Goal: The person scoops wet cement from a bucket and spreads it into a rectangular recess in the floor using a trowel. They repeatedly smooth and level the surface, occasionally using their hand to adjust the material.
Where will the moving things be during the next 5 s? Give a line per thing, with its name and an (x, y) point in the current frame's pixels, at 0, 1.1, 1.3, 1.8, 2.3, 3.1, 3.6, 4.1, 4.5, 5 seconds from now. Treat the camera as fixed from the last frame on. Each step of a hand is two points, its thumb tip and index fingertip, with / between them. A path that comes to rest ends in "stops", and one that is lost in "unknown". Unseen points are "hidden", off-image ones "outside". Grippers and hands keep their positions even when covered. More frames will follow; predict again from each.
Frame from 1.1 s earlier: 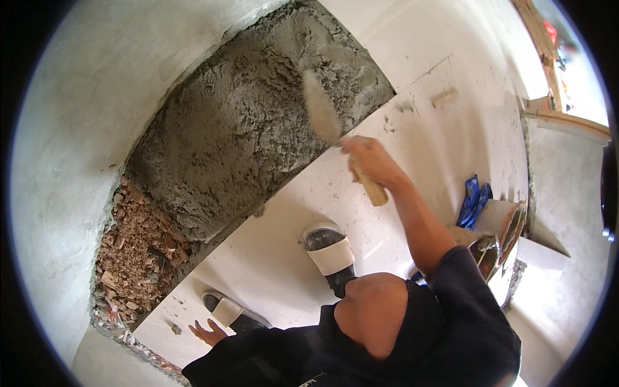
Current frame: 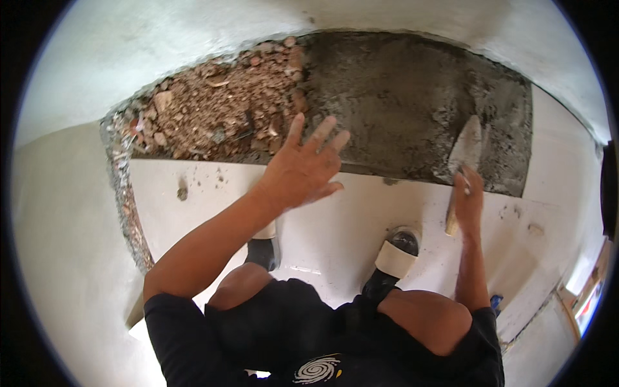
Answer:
wooden-handled trowel: (463, 163) (473, 147) (441, 88) (447, 66) (474, 107) (497, 120) (418, 85) (499, 88) (533, 128) (530, 121)
left hand: (332, 187)/(331, 165) (313, 188)/(311, 167) (304, 189)/(299, 170) (300, 186)/(294, 170) (371, 197)/(380, 179) (221, 248)/(215, 260) (275, 261)/(271, 262) (264, 263)/(259, 265) (264, 253)/(259, 254) (264, 254)/(258, 254)
right hand: (452, 174)/(461, 164) (461, 180)/(471, 186) (457, 125)/(467, 122) (468, 89)/(471, 79) (462, 145)/(465, 129) (501, 161)/(508, 156) (440, 121)/(447, 103) (509, 117)/(513, 108) (532, 149)/(534, 151) (519, 131)/(516, 139)

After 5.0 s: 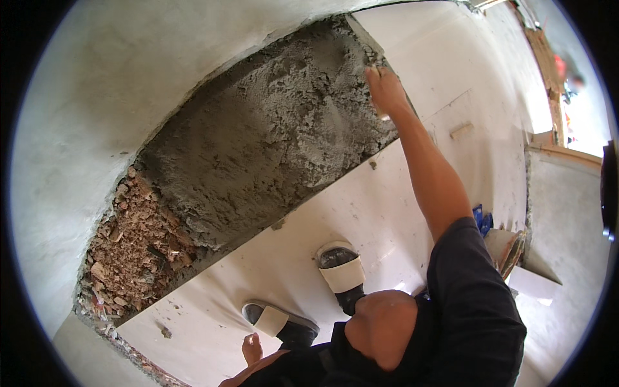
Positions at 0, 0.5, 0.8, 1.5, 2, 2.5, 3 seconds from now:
wooden-handled trowel: (371, 50) (419, 129) (418, 158) (443, 130) (361, 163) (321, 225) (498, 347)
left hand: (255, 334)/(253, 336) (248, 325)/(249, 327) (245, 321)/(248, 325) (224, 325)/(228, 324) (221, 319)/(225, 316) (236, 300)/(237, 298) (241, 243)/(239, 237)
right hand: (366, 70)/(372, 78) (416, 152)/(418, 160) (414, 180)/(412, 189) (463, 154)/(471, 152) (379, 171)/(390, 155) (358, 262)/(375, 240) (482, 374)/(490, 363)

